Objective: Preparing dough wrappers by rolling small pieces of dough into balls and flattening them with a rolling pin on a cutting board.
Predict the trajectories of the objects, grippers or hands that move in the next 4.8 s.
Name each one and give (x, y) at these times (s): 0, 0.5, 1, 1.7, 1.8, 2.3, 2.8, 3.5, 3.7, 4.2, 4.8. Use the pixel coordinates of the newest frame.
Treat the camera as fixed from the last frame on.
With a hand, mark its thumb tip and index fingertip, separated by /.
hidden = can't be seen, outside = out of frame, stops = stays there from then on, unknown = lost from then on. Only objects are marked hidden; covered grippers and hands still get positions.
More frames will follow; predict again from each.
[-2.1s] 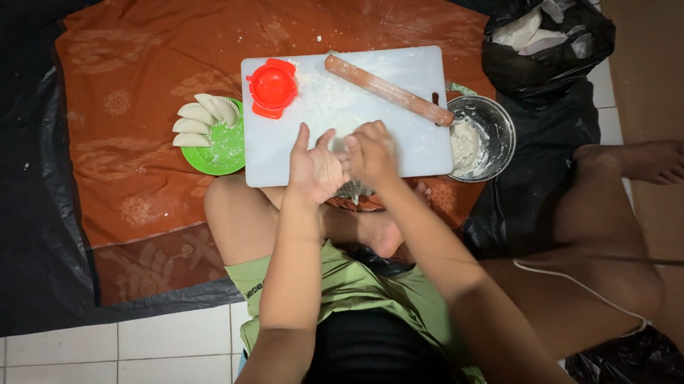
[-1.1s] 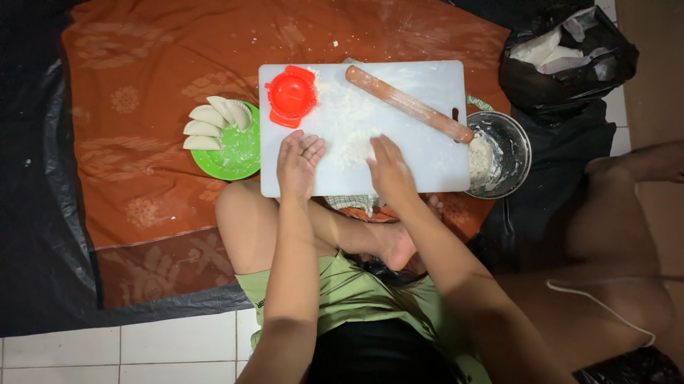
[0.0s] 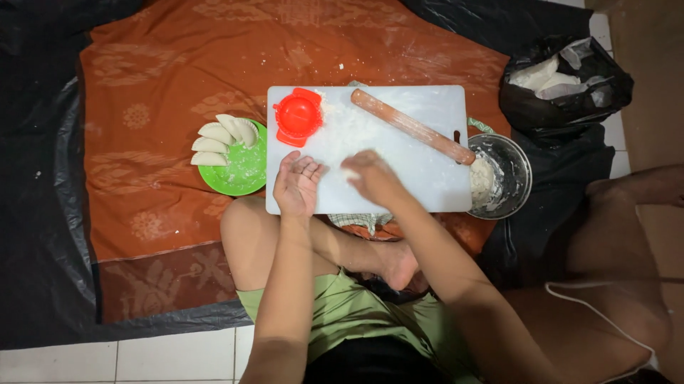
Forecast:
small white dough ball: (351, 174) (345, 179) (362, 177) (386, 174) (396, 165) (376, 165) (404, 188) (351, 169) (352, 176) (411, 171) (337, 171)
left hand: (280, 164)/(294, 152) (277, 166)/(292, 158) (284, 163)/(298, 156) (291, 160)/(301, 155) (293, 160)/(302, 156) (294, 162)/(304, 158) (356, 170)/(358, 172) (345, 139)/(355, 167) (335, 142)/(359, 174) (371, 158)/(375, 155) (311, 147)/(343, 168)
right hand: (351, 181)/(344, 166) (345, 186)/(335, 177) (352, 144)/(354, 125) (388, 182)/(375, 167) (398, 172)/(385, 157) (371, 175)/(362, 166) (426, 145)/(414, 177) (426, 157)/(394, 149) (408, 178)/(376, 156) (427, 147)/(416, 148) (390, 179)/(367, 165)

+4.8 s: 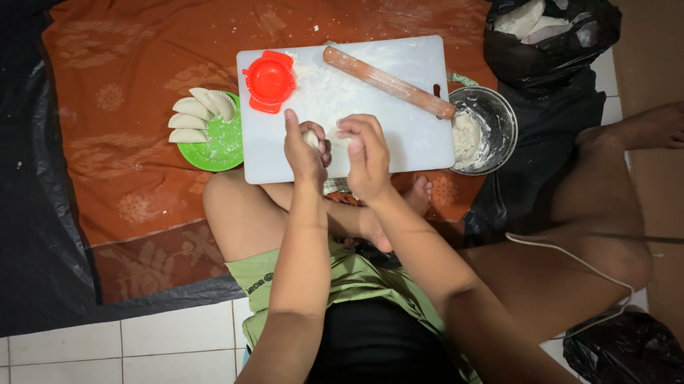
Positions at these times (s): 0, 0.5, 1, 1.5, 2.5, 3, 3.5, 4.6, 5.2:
small white dough ball: (311, 139) hidden hidden hidden (348, 133) (364, 134) (378, 136) hidden (307, 148)
left hand: (281, 115)/(318, 136) (342, 110)/(358, 122) (312, 120)/(325, 127) (316, 110)/(337, 113) (329, 113)/(347, 120) (351, 109)/(338, 115) (366, 119)/(359, 104) (356, 121)/(365, 126) (290, 122)/(311, 145)
right hand: (357, 139)/(336, 128) (390, 106)/(380, 138) (378, 121)/(347, 109) (360, 143)/(333, 131) (407, 106)/(376, 100) (374, 137)/(352, 143) (406, 100)/(379, 120) (390, 113)/(384, 149) (356, 135)/(343, 115)

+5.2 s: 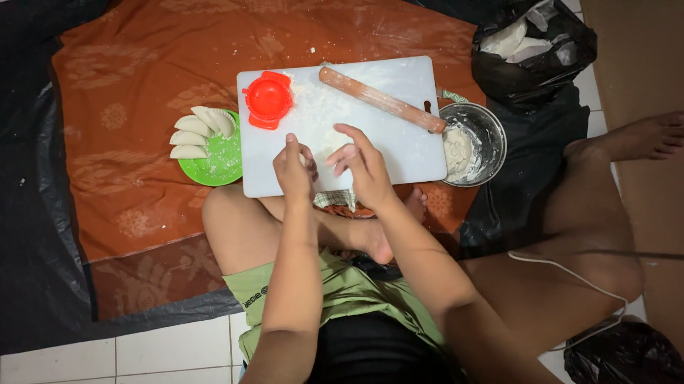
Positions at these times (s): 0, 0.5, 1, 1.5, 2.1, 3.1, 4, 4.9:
small white dough ball: (303, 160) (309, 159) (315, 159) (322, 158) hidden (338, 154) (308, 148) (377, 149)
left hand: (286, 135)/(307, 157) (299, 143)/(337, 146) (343, 130)/(339, 119) (311, 130)/(328, 155) (340, 133)/(352, 131) (313, 126)/(335, 147) (314, 140)/(318, 139) (310, 139)/(321, 137)
right hand: (350, 146)/(337, 127) (344, 150)/(349, 166) (363, 130)/(346, 120) (336, 178)/(321, 141) (388, 121)/(384, 158) (355, 156)/(330, 132) (345, 143)/(331, 121) (362, 139)/(376, 161)

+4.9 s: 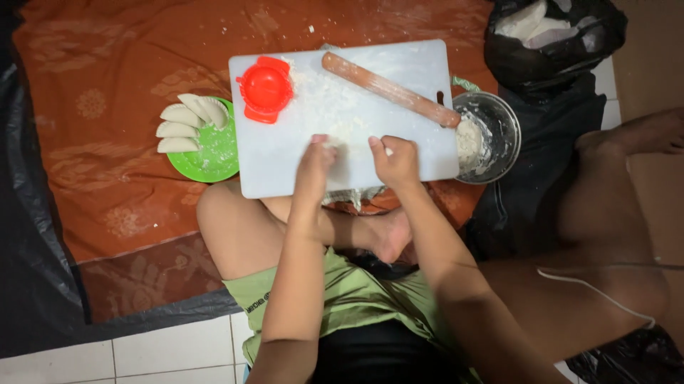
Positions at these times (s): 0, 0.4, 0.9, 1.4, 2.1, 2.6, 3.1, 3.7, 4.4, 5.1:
small white dough ball: (388, 150) hidden hidden hidden (349, 147) (361, 136) (368, 142) (376, 149) (332, 141) (375, 165)
left hand: (317, 140)/(328, 136) (283, 148)/(298, 148) (287, 148)/(293, 150) (291, 149)/(293, 149) (289, 150)/(293, 150) (288, 151)/(291, 152) (291, 151)/(295, 150) (337, 157)/(335, 151) (341, 126)/(345, 127) (338, 137)/(355, 134)
right hand: (373, 139)/(387, 163) (328, 137)/(338, 120) (350, 165)/(345, 154) (335, 157)/(340, 134) (344, 146)/(342, 140) (355, 141)/(357, 124) (347, 153)/(352, 127) (396, 127)/(384, 133) (399, 133)/(359, 123) (388, 148)/(363, 155)

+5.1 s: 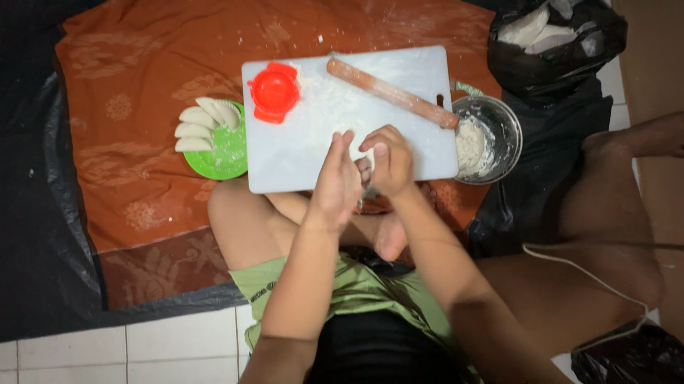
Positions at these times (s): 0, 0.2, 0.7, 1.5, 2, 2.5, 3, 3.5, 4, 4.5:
small white dough ball: (370, 158) (389, 159) (313, 153) (405, 146) (327, 139) (361, 153) (369, 150) (376, 147) (383, 144) hidden
left hand: (333, 129)/(353, 129) (342, 131)/(356, 130) (297, 125)/(314, 138) (358, 128)/(373, 131) (311, 119)/(330, 127) (342, 124)/(353, 129) (366, 132)/(357, 121) (319, 125)/(342, 148) (334, 130)/(349, 138) (282, 132)/(293, 128)
right hand: (381, 141)/(359, 149) (402, 126)/(388, 159) (346, 164)/(346, 127) (388, 125)/(391, 159) (374, 143)/(355, 121) (379, 141)/(353, 148) (387, 125)/(370, 134) (365, 177)/(332, 145) (364, 130)/(371, 140) (332, 134)/(337, 117)

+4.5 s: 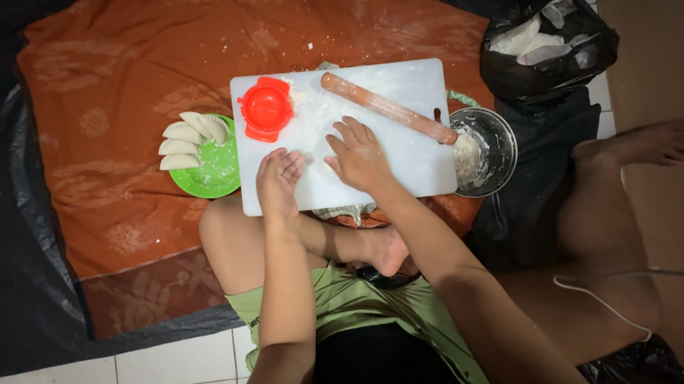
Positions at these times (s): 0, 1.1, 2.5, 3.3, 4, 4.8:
small white dough ball: hidden (362, 157) (342, 174) (330, 163) hidden hidden
left hand: (273, 155)/(283, 150) (293, 157)/(298, 153) (315, 149)/(332, 151) (339, 151)/(338, 143) (340, 156)/(348, 154) (291, 161)/(300, 154)
right hand: (324, 156)/(329, 137) (357, 158)/(354, 140) (351, 188)/(335, 173) (385, 161)/(358, 137) (372, 158)/(363, 176) (352, 177)/(353, 158)

